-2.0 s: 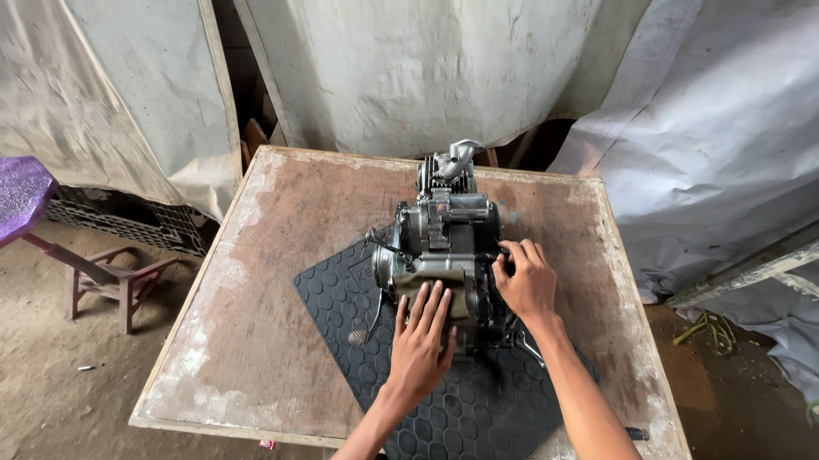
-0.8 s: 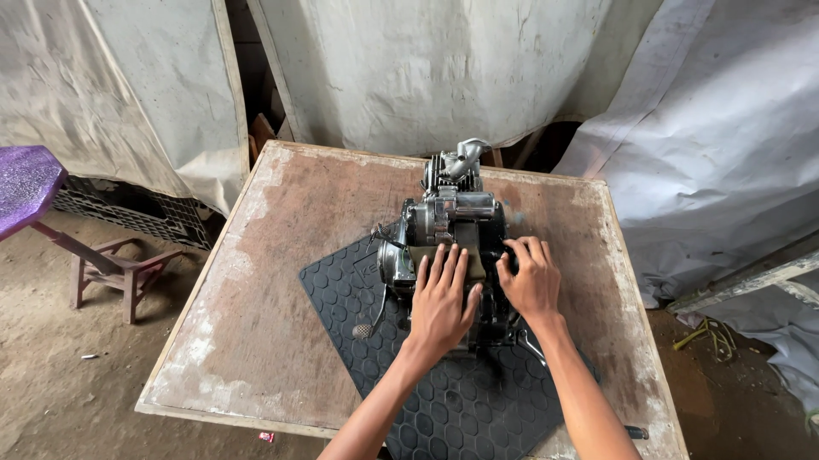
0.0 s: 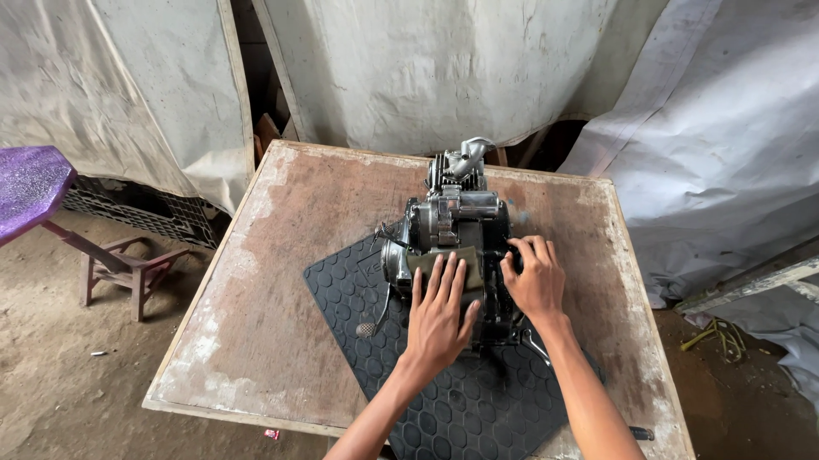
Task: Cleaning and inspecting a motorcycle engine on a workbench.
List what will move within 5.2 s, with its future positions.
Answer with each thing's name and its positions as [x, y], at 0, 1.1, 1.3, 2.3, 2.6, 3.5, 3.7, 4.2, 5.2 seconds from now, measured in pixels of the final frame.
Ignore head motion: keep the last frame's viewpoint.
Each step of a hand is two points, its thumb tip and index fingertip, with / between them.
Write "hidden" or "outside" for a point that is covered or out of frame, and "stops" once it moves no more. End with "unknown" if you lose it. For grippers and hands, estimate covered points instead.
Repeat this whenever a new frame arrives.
olive green cloth: [445, 267] [442, 280] [445, 266] [440, 287] [447, 262] [462, 271] [443, 274] [474, 269] [464, 269]
left hand: [477, 302]/[463, 261] [475, 315]/[457, 275] [483, 300]/[464, 258] [472, 331]/[454, 285] [493, 286]/[465, 246] [496, 301]/[481, 262] [448, 287]/[443, 260] [492, 284]/[491, 264] [446, 218]/[430, 199]
right hand: [511, 256]/[510, 246] [511, 255]/[512, 242] [510, 255]/[510, 245] [511, 255]/[513, 242] [511, 256]/[511, 245] [511, 258]/[512, 245] [511, 257]/[511, 246] [509, 257]/[512, 245] [475, 278]/[466, 262]

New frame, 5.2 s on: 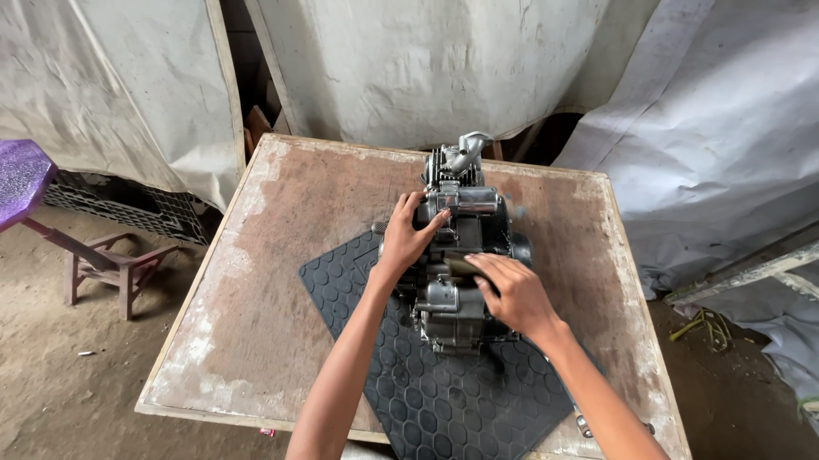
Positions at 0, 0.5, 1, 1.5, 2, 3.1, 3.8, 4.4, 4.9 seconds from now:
olive green cloth: [466, 267] [478, 234] [501, 230] [497, 229] [492, 236] [521, 231] [521, 244] [523, 253] [520, 239]
right hand: [478, 276]/[468, 260] [484, 254]/[480, 242] [502, 241]/[496, 225] [499, 245]/[495, 231] [486, 256]/[478, 238] [521, 243]/[531, 240] [510, 252]/[512, 241] [514, 251]/[519, 236] [498, 249]/[531, 225]

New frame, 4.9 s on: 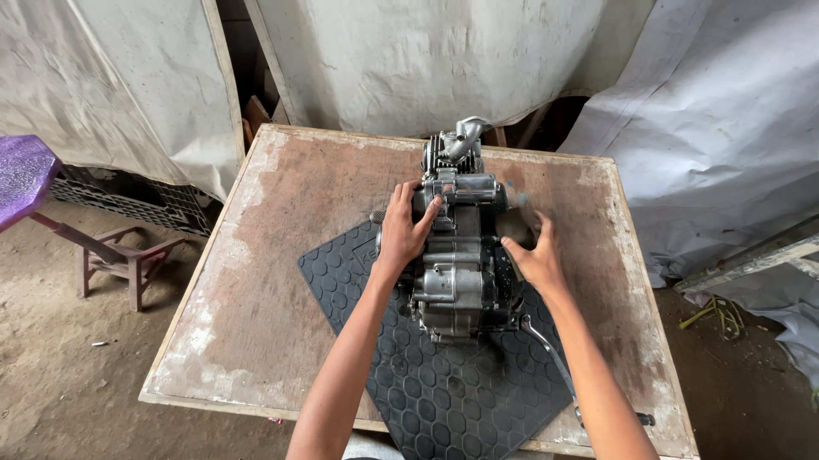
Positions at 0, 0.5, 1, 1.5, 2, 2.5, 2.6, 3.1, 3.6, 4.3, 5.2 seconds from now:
olive green cloth: [518, 229] [516, 231] [516, 231] [517, 234] [527, 227] [530, 224] [524, 224] [454, 254] [453, 257] [461, 264] [475, 263]
left hand: [441, 202]/[424, 186] [440, 203]/[423, 187] [441, 202]/[423, 186] [441, 202]/[423, 187] [440, 202]/[423, 186] [440, 202]/[423, 186] [442, 204]/[425, 187] [447, 217]/[424, 186] [452, 223]/[423, 185] stops
right hand: [496, 239]/[530, 214] [497, 235]/[529, 216] [495, 232]/[522, 222] [496, 236]/[518, 221] [501, 219]/[521, 229] [510, 231]/[520, 248] [514, 224]/[520, 249] [454, 267]/[457, 241] [452, 268]/[456, 241] [463, 278]/[460, 245] [480, 276]/[467, 251]

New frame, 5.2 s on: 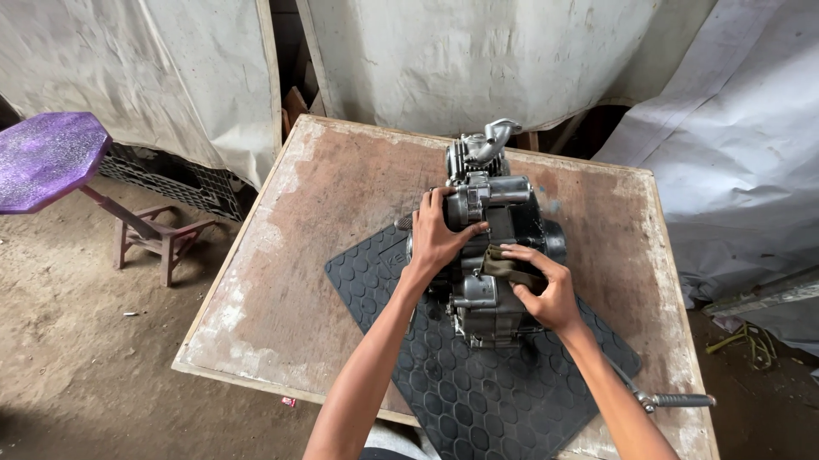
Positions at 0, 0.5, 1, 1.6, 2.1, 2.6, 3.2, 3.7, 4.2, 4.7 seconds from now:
motorcycle engine: [482, 234] [484, 236] [487, 233] [487, 228] [485, 227] [484, 221] [479, 222] [471, 223] stops
olive green cloth: [507, 264] [499, 262] [511, 262] [540, 229] [546, 231] [537, 256] [535, 258] [549, 229] [549, 248] [547, 247]
left hand: [485, 227]/[453, 192] [488, 228]/[452, 194] [487, 229]/[449, 202] [487, 234]/[453, 217] [484, 230]/[450, 215] [486, 210]/[461, 174] [482, 216]/[464, 182] [484, 223]/[457, 199] stops
right hand: [511, 279]/[500, 252] [503, 271]/[501, 250] [514, 274]/[510, 248] [552, 245]/[535, 221] [553, 245]/[550, 227] [516, 275]/[535, 256] [524, 284]/[534, 256] [548, 259]/[551, 229] [522, 267]/[535, 240] [517, 273]/[538, 243]

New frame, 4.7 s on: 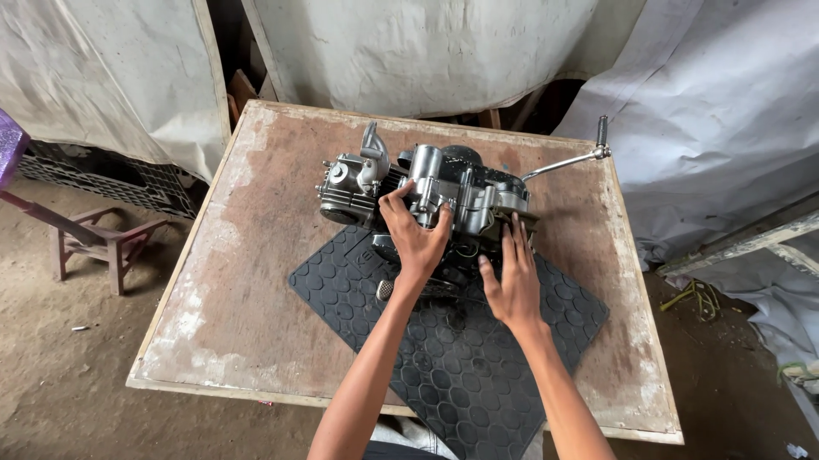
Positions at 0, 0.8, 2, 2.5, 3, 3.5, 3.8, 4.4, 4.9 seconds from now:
olive green cloth: [511, 227] [505, 246] [499, 247] [519, 240] [454, 239] [437, 226] [418, 227] [418, 247] [410, 223]
left hand: [447, 207]/[415, 184] [445, 208]/[414, 186] [443, 207]/[411, 186] [434, 205]/[413, 187] [409, 212]/[401, 187] [402, 215]/[394, 188] [376, 211]/[372, 189] [393, 237]/[382, 224] [414, 221]/[399, 210]
right hand: [483, 256]/[502, 224] [495, 272]/[491, 254] [491, 283]/[492, 258] [526, 244]/[519, 228] [450, 253]/[443, 228] [408, 241]/[398, 219] [424, 239]/[415, 218] [428, 254]/[413, 249] [462, 247]/[459, 235]

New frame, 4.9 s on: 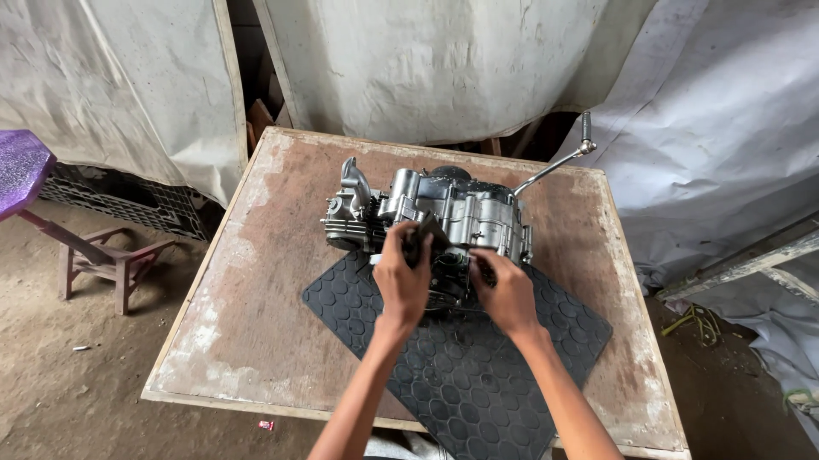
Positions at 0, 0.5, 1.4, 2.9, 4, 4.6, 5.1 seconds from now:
olive green cloth: [426, 238] [416, 211] [411, 212] [397, 196] [401, 196] [405, 182] [400, 183]
left hand: [430, 236]/[416, 225] [417, 208]/[408, 194] [433, 231]/[420, 199] [416, 210]/[416, 177] [416, 214]/[413, 182] [421, 193]/[418, 166] [421, 205]/[418, 178]
right hand: [472, 262]/[469, 251] [472, 291]/[475, 285] [486, 283]/[487, 297] [499, 267]/[507, 199] [507, 269]/[508, 203] [518, 272]/[508, 202] [506, 241]/[509, 203]

